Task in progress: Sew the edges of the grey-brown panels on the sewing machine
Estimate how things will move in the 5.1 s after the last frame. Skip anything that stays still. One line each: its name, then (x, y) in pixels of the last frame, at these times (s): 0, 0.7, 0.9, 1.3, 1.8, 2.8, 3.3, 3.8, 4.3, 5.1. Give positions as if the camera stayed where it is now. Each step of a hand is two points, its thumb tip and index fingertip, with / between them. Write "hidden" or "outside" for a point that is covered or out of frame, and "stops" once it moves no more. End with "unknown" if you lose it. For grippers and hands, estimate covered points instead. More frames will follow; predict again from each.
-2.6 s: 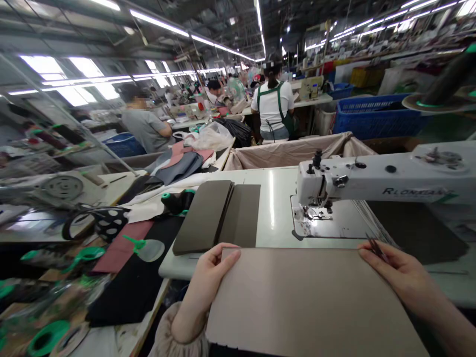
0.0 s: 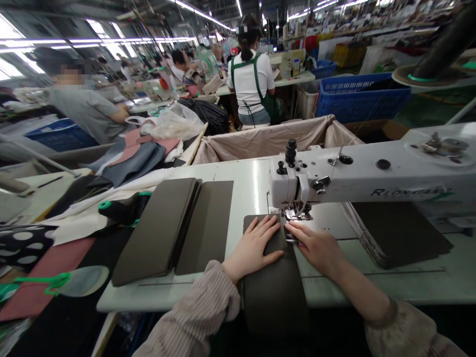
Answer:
grey-brown panel: (272, 275) (274, 278) (274, 279) (275, 276) (273, 271) (270, 242) (268, 224) (265, 208) (263, 199) (261, 188)

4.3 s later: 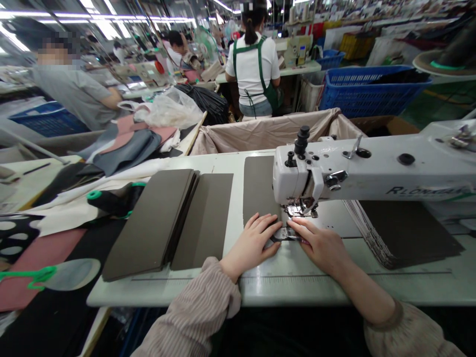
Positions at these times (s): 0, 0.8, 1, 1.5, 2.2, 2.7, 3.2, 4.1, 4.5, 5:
grey-brown panel: (264, 193) (262, 182) (262, 182) (263, 182) (262, 185) (258, 319) (272, 287) (279, 262) stops
small thread snips: (295, 237) (297, 238) (298, 238) (296, 239) (299, 238) (298, 269) (359, 305) (349, 311) stops
left hand: (280, 244)/(285, 225) (282, 230)/(283, 211) (282, 228)/(283, 211) (278, 224)/(283, 210) (280, 224)/(277, 203) outside (296, 343)/(311, 292) (334, 301)/(335, 302) (333, 299)/(335, 302) (331, 299)/(334, 303)
right hand: (304, 238)/(289, 222) (305, 238)/(290, 223) (305, 238)/(290, 223) (305, 238)/(290, 223) (304, 237)/(291, 224) (304, 270)/(284, 250) (358, 301)/(340, 274) (355, 324)/(353, 324) (351, 317)/(350, 321) (346, 311)/(341, 288)

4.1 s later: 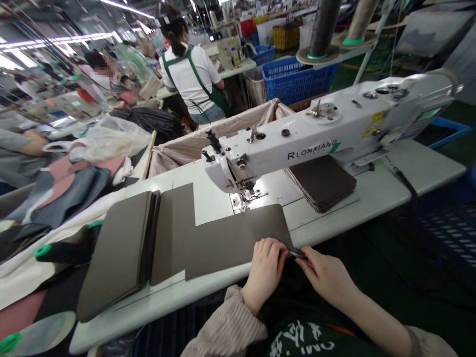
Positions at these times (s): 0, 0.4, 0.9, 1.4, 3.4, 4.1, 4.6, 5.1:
grey-brown panel: (238, 241) (237, 241) (235, 241) (237, 244) (103, 258) (107, 255) stops
grey-brown panel: (324, 179) (324, 179) (324, 179) (324, 179) (324, 179) (242, 281) (248, 261) (249, 258)
small thread snips: (298, 255) (297, 253) (298, 253) (301, 252) hidden (246, 223) (251, 217) (251, 218)
left hand: (285, 252)/(286, 253) (284, 251)/(286, 253) (281, 251)/(284, 254) (243, 278)/(238, 264) (140, 278)/(137, 263) (245, 267)/(246, 244) (249, 241)/(245, 216) (249, 240)/(244, 216)
right hand: (302, 261)/(303, 263) (298, 258)/(300, 261) (295, 256)/(290, 242) (297, 251)/(289, 245) unknown

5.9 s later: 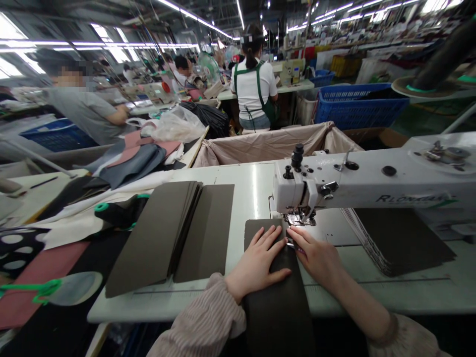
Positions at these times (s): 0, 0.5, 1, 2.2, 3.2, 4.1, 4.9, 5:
grey-brown panel: (276, 288) (275, 284) (274, 274) (270, 231) (265, 205) (264, 193) stops
left hand: (291, 273)/(290, 241) (286, 261)/(286, 241) (279, 255)/(285, 241) (278, 254)/(285, 239) (280, 252)/(284, 233) (283, 245)/(281, 218) stops

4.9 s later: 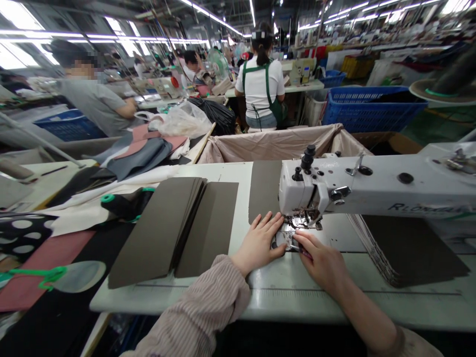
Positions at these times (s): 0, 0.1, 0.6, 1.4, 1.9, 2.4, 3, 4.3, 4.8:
grey-brown panel: (268, 192) (268, 193) (267, 194) (244, 322) (264, 270) (267, 269) (267, 271) (185, 264) (159, 224)
small thread snips: (301, 250) (301, 250) (301, 250) (308, 309) (396, 339) (350, 325) (354, 320) hidden hidden
left hand: (287, 247)/(287, 219) (286, 247)/(287, 220) (287, 246)/(285, 217) outside (319, 328)/(329, 298) (326, 306)/(327, 310) (290, 348)/(281, 333) (56, 305)/(78, 270) (160, 272)/(171, 251)
right hand: (305, 251)/(294, 236) (305, 251)/(294, 236) (305, 250)/(294, 237) (319, 315)/(296, 290) (382, 332)/(371, 327) (348, 332)/(351, 338) (342, 324)/(339, 298) (377, 300)/(363, 284) unknown

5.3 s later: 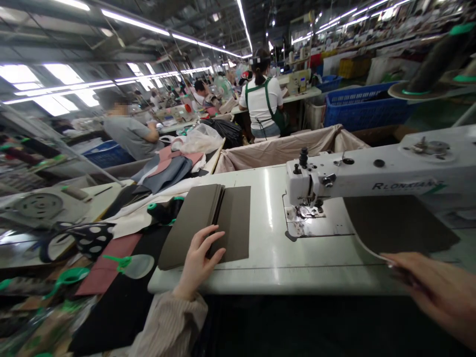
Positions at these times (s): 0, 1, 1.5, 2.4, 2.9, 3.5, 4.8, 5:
grey-brown panel: (400, 226) (290, 265) (293, 275) (294, 272) (293, 266) (289, 247) (281, 208) (280, 205)
small thread snips: (399, 273) (310, 236) stops
left hand: (222, 246)/(224, 234) (303, 246)/(301, 223) (303, 246)/(302, 222) (301, 243)/(302, 225) (299, 240)/(302, 226) (298, 239)/(302, 226) stops
right hand: (399, 278)/(383, 261) (315, 236)/(304, 221) stops

